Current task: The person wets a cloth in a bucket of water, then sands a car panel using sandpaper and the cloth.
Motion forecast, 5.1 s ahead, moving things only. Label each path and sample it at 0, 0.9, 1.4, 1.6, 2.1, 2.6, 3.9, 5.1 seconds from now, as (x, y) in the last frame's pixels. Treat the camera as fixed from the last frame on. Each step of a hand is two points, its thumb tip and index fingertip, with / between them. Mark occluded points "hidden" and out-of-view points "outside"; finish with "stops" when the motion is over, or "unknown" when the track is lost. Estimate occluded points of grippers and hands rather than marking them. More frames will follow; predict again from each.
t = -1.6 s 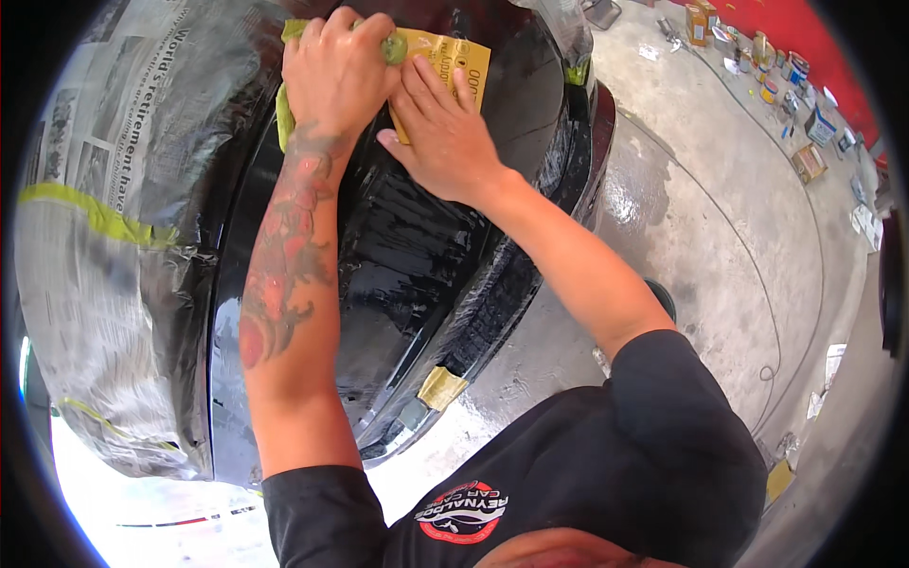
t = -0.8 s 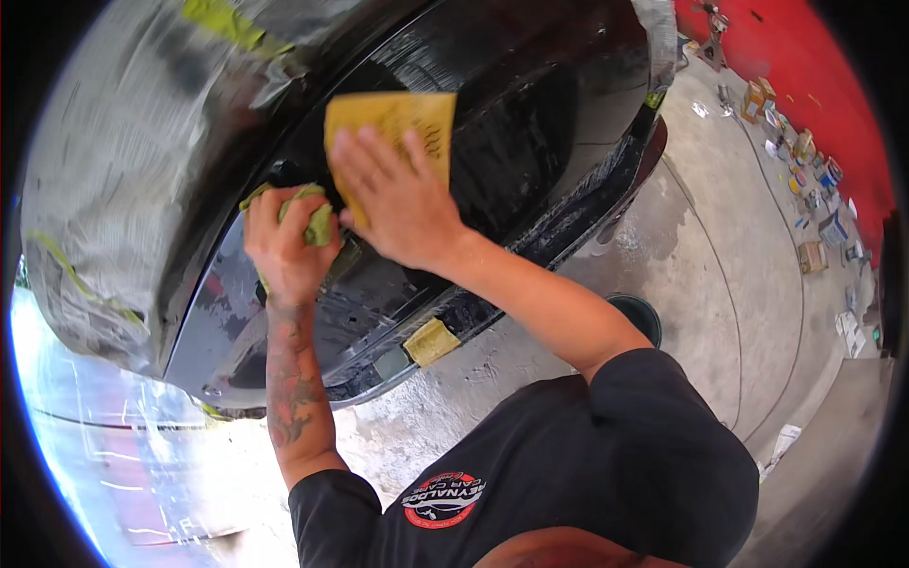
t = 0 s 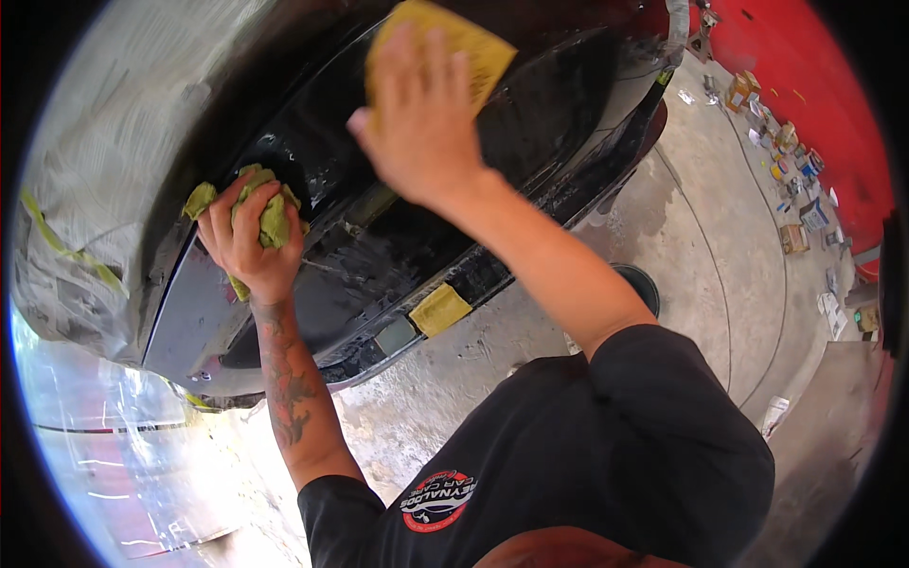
green cloth: (253, 210) (251, 212) (251, 218) (255, 210) (252, 211) (254, 211) (253, 215) (244, 234)
yellow sandpaper sheet: (438, 62) (358, 124) (379, 101) (492, 35) (507, 44) (498, 67) outside outside
left hand: (283, 198)/(276, 179) (276, 207)/(269, 187) (272, 203)/(267, 186) (275, 196)/(271, 179) (270, 193)/(268, 176) (272, 197)/(269, 178) (272, 205)/(270, 190) (254, 221)/(253, 206)
right hand: (355, 127)/(380, 58) (345, 178)/(317, 114) (345, 165)/(329, 104) (410, 57)/outside (417, 77)/(451, 18) (405, 116)/(435, 51) outside outside

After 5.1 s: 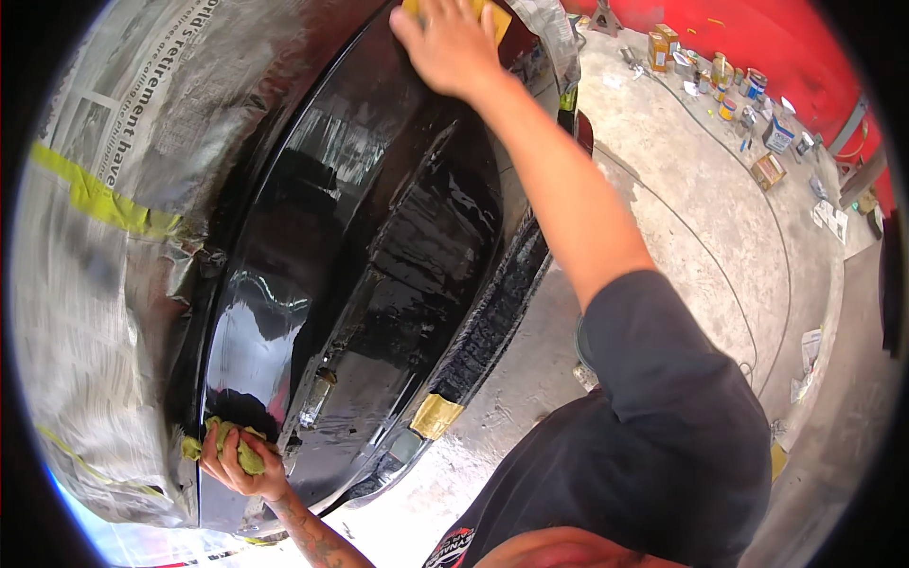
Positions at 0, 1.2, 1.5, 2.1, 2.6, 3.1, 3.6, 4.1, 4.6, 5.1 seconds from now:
green cloth: (233, 449) (234, 451) (236, 445) (235, 452) (236, 447) (235, 445) (234, 444) (236, 440) (224, 439) (227, 483)
yellow sandpaper sheet: (457, 17) (499, 28) (476, 27) (451, 37) (514, 22) (527, 36) (506, 40) (480, 46) (331, 245) (351, 261)
right hand: (398, 12)/outside (470, 30)/outside (401, 23)/outside (389, 43)/outside (440, 0)/outside (461, 11)/outside outside (374, 26)/outside (278, 295)/(269, 229) (255, 311)/(251, 247)

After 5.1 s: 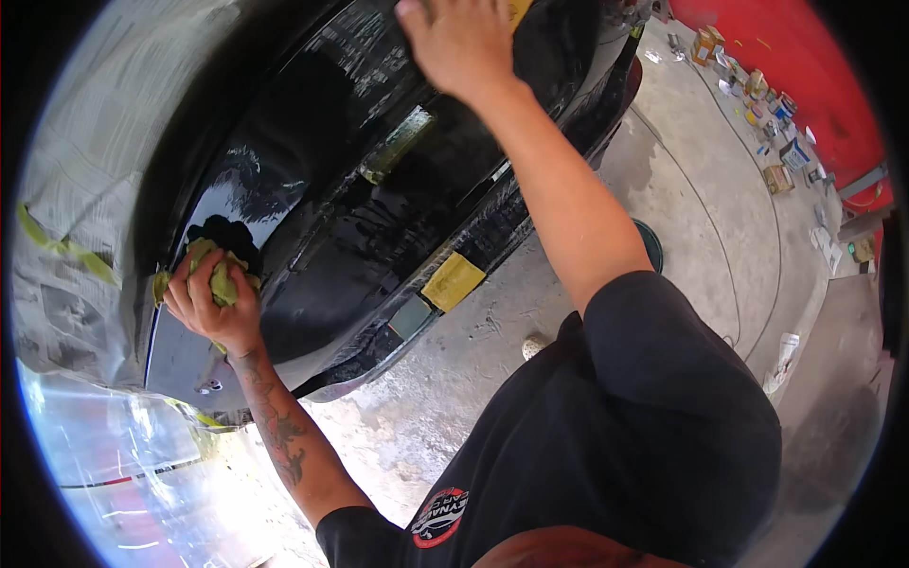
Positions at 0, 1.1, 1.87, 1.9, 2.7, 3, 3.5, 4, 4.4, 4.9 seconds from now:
green cloth: (210, 277) (258, 197) (286, 155) (286, 154) (269, 177) stops
yellow sandpaper sheet: (511, 11) (371, 124) outside outside outside outside outside outside (641, 2) (637, 17)
left hand: (229, 250)/(221, 240) (280, 191)/(275, 169) (304, 153)/(301, 133) (303, 156)/(299, 135) (284, 166)/(278, 151) (282, 171)/(274, 156) (279, 166)/(274, 149) (278, 161)/(272, 146) (277, 160)/(268, 149) (271, 159)/(265, 149)
right hand: (378, 30)/outside (325, 192)/(317, 123) outside outside outside outside outside outside outside (619, 12)/(635, 11)

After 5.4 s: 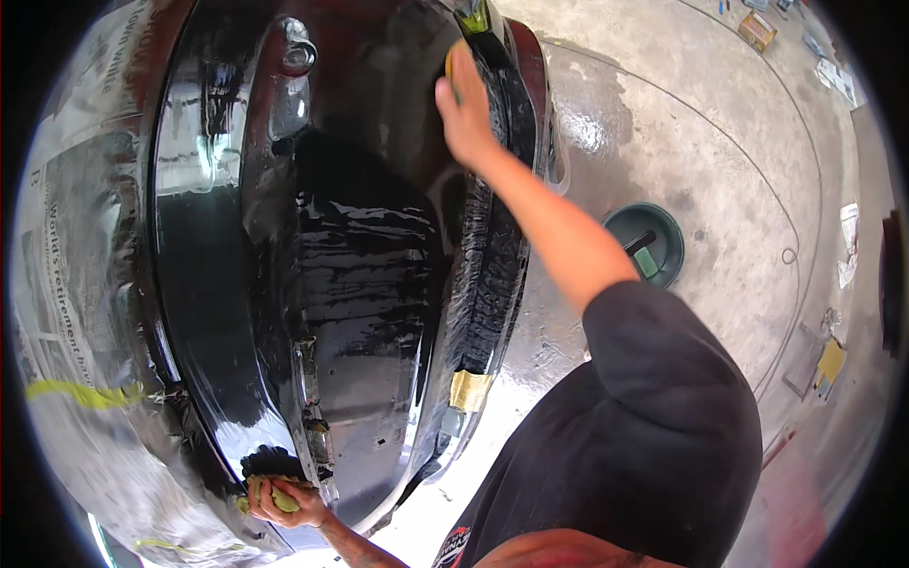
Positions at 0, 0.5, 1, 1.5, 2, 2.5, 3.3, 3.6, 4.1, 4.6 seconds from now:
green cloth: (278, 497) (275, 499) (277, 498) (277, 500) (548, 341) (618, 245) (544, 269) (261, 303) (241, 278) (221, 254)
yellow sandpaper sheet: (456, 65) (463, 135) (435, 11) (620, 167) (706, 304) (708, 438) (657, 303) (438, 206) (376, 202) (354, 243)
left hand: (270, 482)/(262, 479) (268, 484)/(260, 482) (269, 484)/(261, 482) (271, 484)/(261, 482) (566, 345)/(569, 321) (628, 259)/(625, 238) (569, 285)/(563, 248) (256, 317)/(238, 285) (253, 286)/(238, 269) (227, 261)/(212, 245)
right hand: (434, 91)/(458, 54) (437, 169)/(459, 124) outside (401, 7)/outside (732, 301)/(716, 292) (715, 438)/(716, 434) (676, 293)/(655, 285) (422, 260)/(428, 185) (326, 260)/(335, 199) (318, 280)/(319, 225)

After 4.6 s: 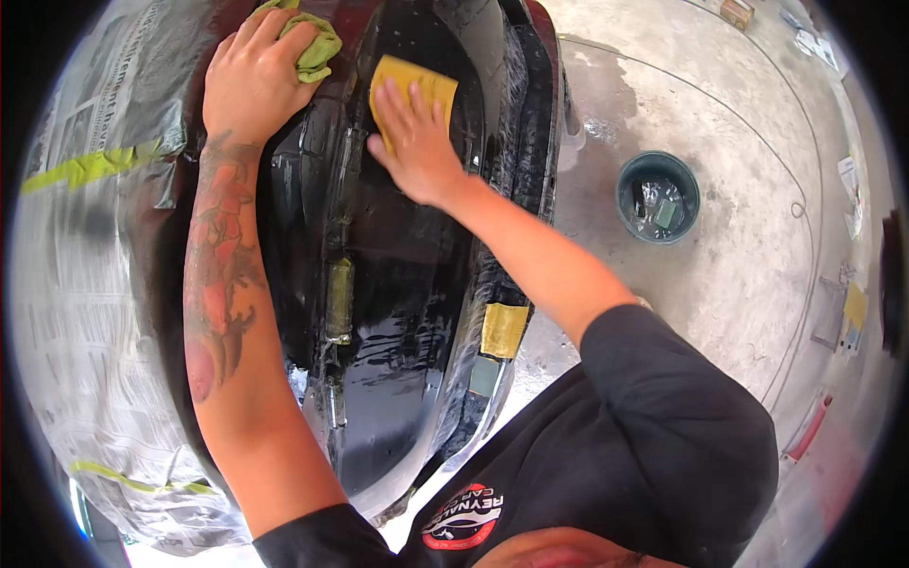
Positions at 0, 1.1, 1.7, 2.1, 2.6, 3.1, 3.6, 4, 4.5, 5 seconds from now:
green cloth: (310, 43) (317, 41) (316, 43) (320, 41) (319, 58) (309, 70) (312, 68) (307, 66) (316, 54) (318, 48)
yellow sandpaper sheet: (413, 99) (439, 91) (465, 136) (485, 113) (472, 147) (475, 163) (415, 139) (408, 136) (415, 91) (424, 75)
left hand: (307, 59)/(312, 24) (317, 47)/(317, 18) (304, 51)/(305, 21) (308, 48)/(308, 17) (329, 52)/(319, 27) (324, 51)/(314, 28) (322, 47)/(313, 25) (318, 49)/(309, 26) (330, 49)/(320, 25) (319, 49)/(318, 20)
right hand: (371, 134)/(383, 82) (390, 141)/(405, 93) (419, 170)/(432, 127) (436, 163)/(445, 118) (467, 204)/(447, 162) (477, 220)/(443, 185) (428, 208)/(393, 171) (413, 205)/(384, 161) (363, 148)/(380, 89) (377, 113)/(391, 60)

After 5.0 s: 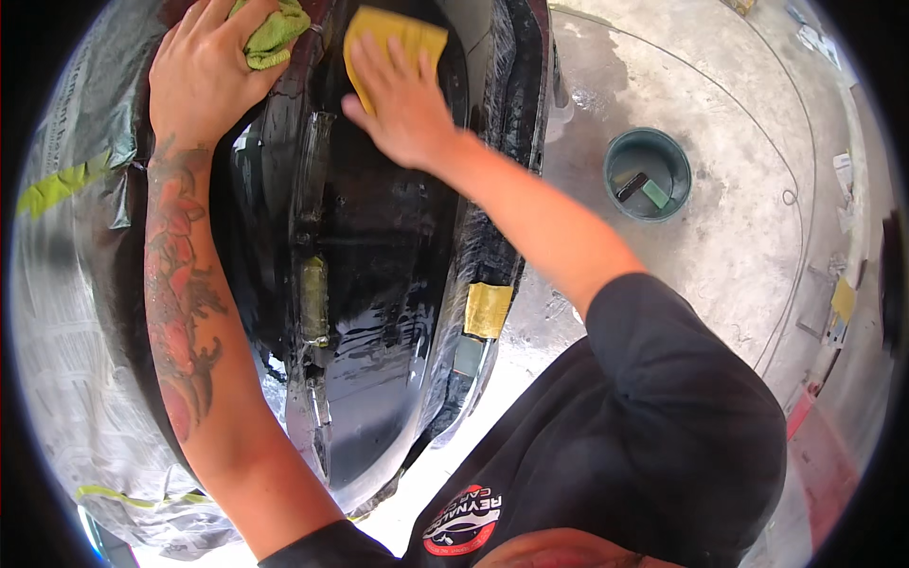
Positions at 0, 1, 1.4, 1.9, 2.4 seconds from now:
green cloth: (273, 31) (270, 33) (274, 26) (283, 31) (273, 53)
yellow sandpaper sheet: (395, 51) (434, 23) (446, 174) (454, 224) (459, 220)
left hand: (274, 33)/(272, 1) (266, 37)/(266, 3) (274, 31)/outside (300, 25)/outside (250, 70)/(242, 42)
right hand: (344, 95)/(358, 37) (386, 53)/(394, 1) (416, 213)/(416, 162) (427, 255)/(423, 206) (422, 264)/(422, 215)

